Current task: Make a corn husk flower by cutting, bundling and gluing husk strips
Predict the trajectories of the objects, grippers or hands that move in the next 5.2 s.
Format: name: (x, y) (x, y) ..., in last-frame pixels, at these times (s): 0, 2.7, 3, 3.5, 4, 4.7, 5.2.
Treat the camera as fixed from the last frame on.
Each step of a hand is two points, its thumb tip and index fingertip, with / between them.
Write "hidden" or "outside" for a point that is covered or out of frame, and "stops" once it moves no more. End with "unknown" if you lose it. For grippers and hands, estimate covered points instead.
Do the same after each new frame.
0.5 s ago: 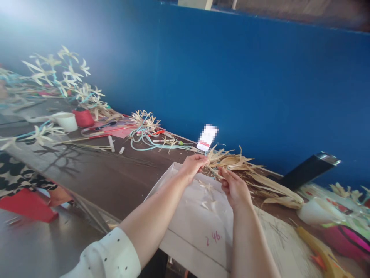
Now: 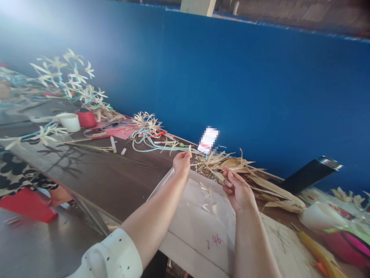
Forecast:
black-handled scissors: (241, 189) (241, 189) (241, 189) (236, 186) (233, 185) (243, 171) (235, 169)
small corn husk piece: (190, 150) (207, 158) (207, 158) (207, 159) (207, 160) (209, 164) (217, 174)
left hand: (191, 153)/(190, 153) (207, 160)/(205, 162) (208, 160)/(205, 162) (207, 160)/(206, 162) (209, 161)/(206, 163) (211, 166)/(209, 164) (215, 171)/(213, 171)

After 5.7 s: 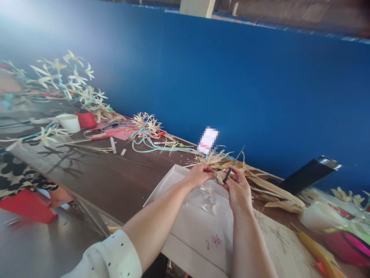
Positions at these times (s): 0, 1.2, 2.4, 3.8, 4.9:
black-handled scissors: (231, 169) (212, 174) stops
small corn husk piece: (217, 175) (205, 157) stops
left hand: (217, 175)/(215, 175) (206, 161)/(205, 160) stops
right hand: (223, 172)/(229, 165) (209, 178)/(207, 173) stops

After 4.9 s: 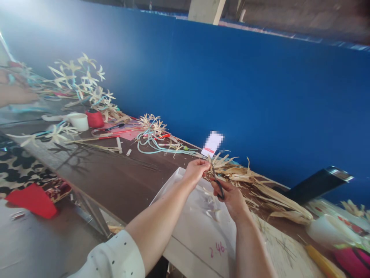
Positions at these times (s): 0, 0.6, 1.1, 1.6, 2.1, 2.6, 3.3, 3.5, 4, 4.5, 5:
black-handled scissors: (216, 178) (216, 178) (216, 178) (216, 178) (216, 178) (221, 178) (240, 178) (237, 176) (243, 184) (251, 182) (253, 180)
small corn husk piece: (210, 161) (210, 163) (212, 166) (212, 166) (212, 166) (213, 163) (215, 162) (215, 162) (212, 163) (214, 175) (212, 193)
left hand: (211, 164)/(210, 166) (211, 165)/(210, 166) (214, 167)/(212, 168) (213, 167)/(212, 168) (213, 167)/(212, 169) (214, 167)/(213, 169) (216, 165)/(215, 166) (216, 165)/(215, 165) (211, 165)/(212, 165) (215, 177)/(214, 177) (208, 189)/(210, 188)
right hand: (213, 184)/(210, 179) (213, 184)/(211, 179) (214, 183)/(211, 178) (214, 183)/(211, 179) (215, 183)/(211, 181) (217, 180)/(214, 181) (233, 180)/(239, 177) (231, 179)/(236, 176) (237, 185)/(246, 189) (243, 183)/(248, 189) (244, 179)/(253, 181)

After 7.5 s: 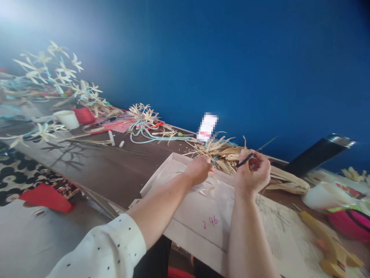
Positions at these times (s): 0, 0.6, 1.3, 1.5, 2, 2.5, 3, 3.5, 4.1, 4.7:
black-handled scissors: (252, 154) (252, 154) (247, 153) (238, 156) (227, 159) (215, 162) (215, 163) (214, 163) (213, 163) (216, 160)
small corn husk piece: (211, 171) (213, 175) (212, 157) (209, 154) (205, 149) (201, 144) stops
left hand: (214, 171)/(212, 173) (214, 175)/(213, 176) (213, 159)/(212, 158) (210, 154)/(209, 157) (207, 151)/(204, 151) (202, 145)/(200, 146) (200, 144)/(199, 146) (202, 145)/(202, 148) (202, 146)/(200, 148) (201, 147)/(201, 151)
right hand: (244, 150)/(254, 151) (244, 151)/(254, 151) (238, 151)/(246, 152) (231, 154)/(237, 154) (220, 158)/(224, 157) (213, 166)/(213, 163) (212, 166)/(212, 164) (212, 166)/(212, 164) (210, 166)/(210, 164) (212, 164)/(214, 159)

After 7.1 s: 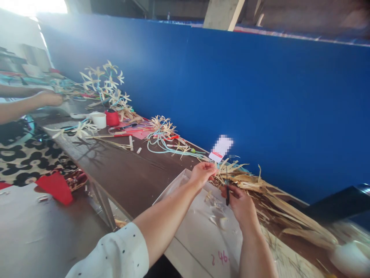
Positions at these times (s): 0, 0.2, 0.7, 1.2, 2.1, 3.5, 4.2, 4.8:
black-handled scissors: (227, 186) (227, 186) (226, 186) (226, 187) (226, 187) (237, 181) (221, 184) (218, 186)
small corn husk piece: (216, 166) (217, 165) (218, 164) (216, 165) (217, 166) (224, 176) (216, 164) (212, 161)
left hand: (218, 168)/(215, 167) (218, 167)/(217, 167) (219, 169)/(218, 166) (217, 167)/(216, 165) (218, 170)/(216, 167) (227, 175)/(222, 173) (216, 165)/(215, 165) (212, 162)/(211, 161)
right hand: (224, 191)/(225, 185) (224, 191)/(224, 185) (222, 189)/(223, 186) (223, 190)/(222, 186) (222, 190)/(223, 186) (230, 183)/(233, 178) (219, 188)/(217, 181) (216, 190)/(214, 183)

